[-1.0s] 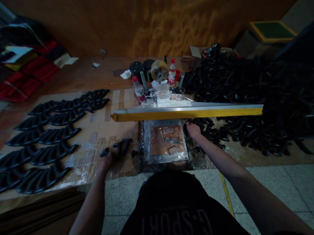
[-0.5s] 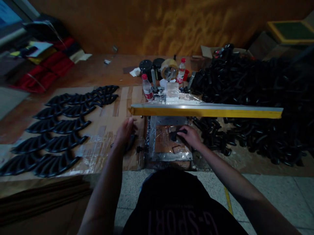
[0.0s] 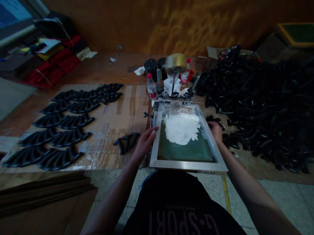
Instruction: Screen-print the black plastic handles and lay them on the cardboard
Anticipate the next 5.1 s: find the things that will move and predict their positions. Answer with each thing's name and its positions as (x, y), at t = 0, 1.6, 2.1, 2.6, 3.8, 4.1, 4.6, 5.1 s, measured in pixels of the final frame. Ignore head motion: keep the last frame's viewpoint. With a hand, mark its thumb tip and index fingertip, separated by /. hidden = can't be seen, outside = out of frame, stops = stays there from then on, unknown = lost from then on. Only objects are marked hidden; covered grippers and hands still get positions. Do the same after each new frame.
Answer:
aluminium screen-printing frame: (184, 136) (204, 109) (204, 111) (204, 111) (179, 134) (180, 134) (180, 135) (207, 105)
small ink-covered squeegee: (176, 107) (176, 107) (176, 107) (176, 107) (169, 119) (175, 138) (170, 126) (176, 90)
black plastic handle: hidden (177, 135) (144, 140) (116, 144) stops
left hand: (155, 131)/(157, 128) (150, 106)/(155, 103) unknown
right hand: (202, 123)/(203, 122) (190, 125)/(192, 125) (188, 130)/(187, 130) (203, 129)/(201, 123) (174, 123)/(173, 118) (181, 140)/(178, 142) (175, 129)/(171, 124) (188, 127)/(190, 128)

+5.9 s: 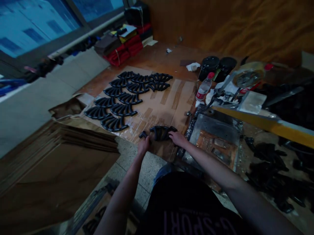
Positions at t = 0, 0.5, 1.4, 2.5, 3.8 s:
fan-shaped bunch of black plastic handles: (162, 133) (160, 132) (160, 131) (157, 130) (131, 104)
black plastic handle: (168, 138) (147, 134) (144, 135) (147, 134) hidden

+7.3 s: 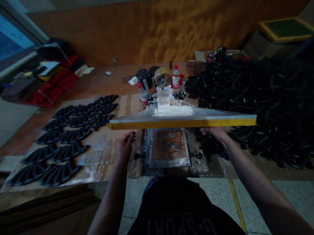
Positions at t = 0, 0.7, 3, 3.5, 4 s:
aluminium screen-printing frame: (178, 118) (181, 136) (181, 115) (188, 113) (178, 140)
left hand: (134, 135)/(134, 133) (139, 135)/(146, 136) unknown
right hand: (197, 127)/(199, 125) (188, 133)/(186, 131) (196, 132)/(191, 131) (172, 143)/(169, 140) (188, 126)/(187, 122)

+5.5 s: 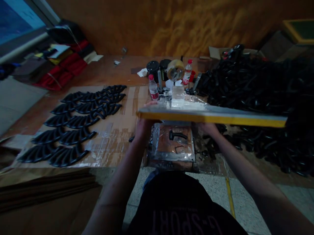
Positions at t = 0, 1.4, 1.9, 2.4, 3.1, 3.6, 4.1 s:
aluminium screen-printing frame: (201, 114) (206, 109) (204, 108) (185, 134) (181, 134) (181, 135) (203, 112)
small ink-covered squeegee: (178, 95) (178, 95) (178, 95) (178, 95) (176, 136) (170, 118) (181, 92)
black plastic handle: (178, 135) (127, 142) stops
black plastic handle: hidden hidden (186, 131) hidden hidden hidden (177, 134)
left hand: (148, 105)/(157, 105) (133, 144)/(130, 148) (138, 115)/(143, 117) (155, 129)/(158, 127) (160, 137)/(158, 132) (159, 136)/(157, 129) (153, 109)/(158, 107)
right hand: (195, 118)/(196, 119) (211, 138)/(205, 135) (192, 133)/(186, 130) (198, 124)/(199, 122) (182, 139)/(179, 140) (177, 122)/(174, 114) (184, 130)/(186, 131)

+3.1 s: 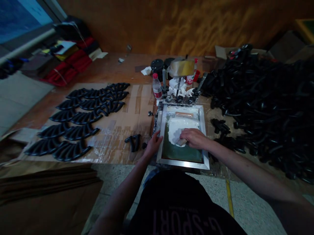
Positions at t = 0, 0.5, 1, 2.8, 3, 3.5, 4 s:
aluminium screen-printing frame: (183, 134) (183, 136) (207, 113) (212, 111) (212, 111) (211, 109) (188, 134)
small ink-covered squeegee: (179, 137) (173, 118) (185, 92) stops
black plastic handle: hidden hidden (180, 134) (127, 143) (122, 144) (125, 147) (125, 147)
black plastic handle: hidden hidden hidden (205, 129) (188, 134) (178, 135) hidden
left hand: (162, 137)/(160, 131) (162, 136)/(159, 129) (157, 109)/(162, 107) (130, 139)/(128, 143) (140, 132)/(140, 136) (152, 113)/(155, 118) (158, 129)/(161, 127)
right hand: (184, 140)/(182, 141) (180, 122)/(178, 114) (186, 131)/(189, 132) (202, 127)/(201, 122) (191, 133)/(188, 129) (181, 140)/(177, 138) unknown

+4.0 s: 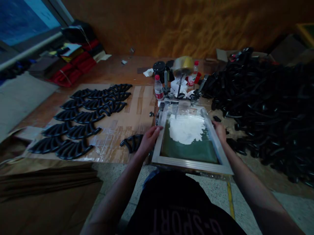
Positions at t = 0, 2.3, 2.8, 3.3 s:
aluminium screen-printing frame: (189, 134) (215, 113) (215, 113) (190, 135)
left hand: (159, 129)/(162, 127) (130, 140)/(136, 144) (134, 133)/(135, 137) (156, 127)/(161, 127)

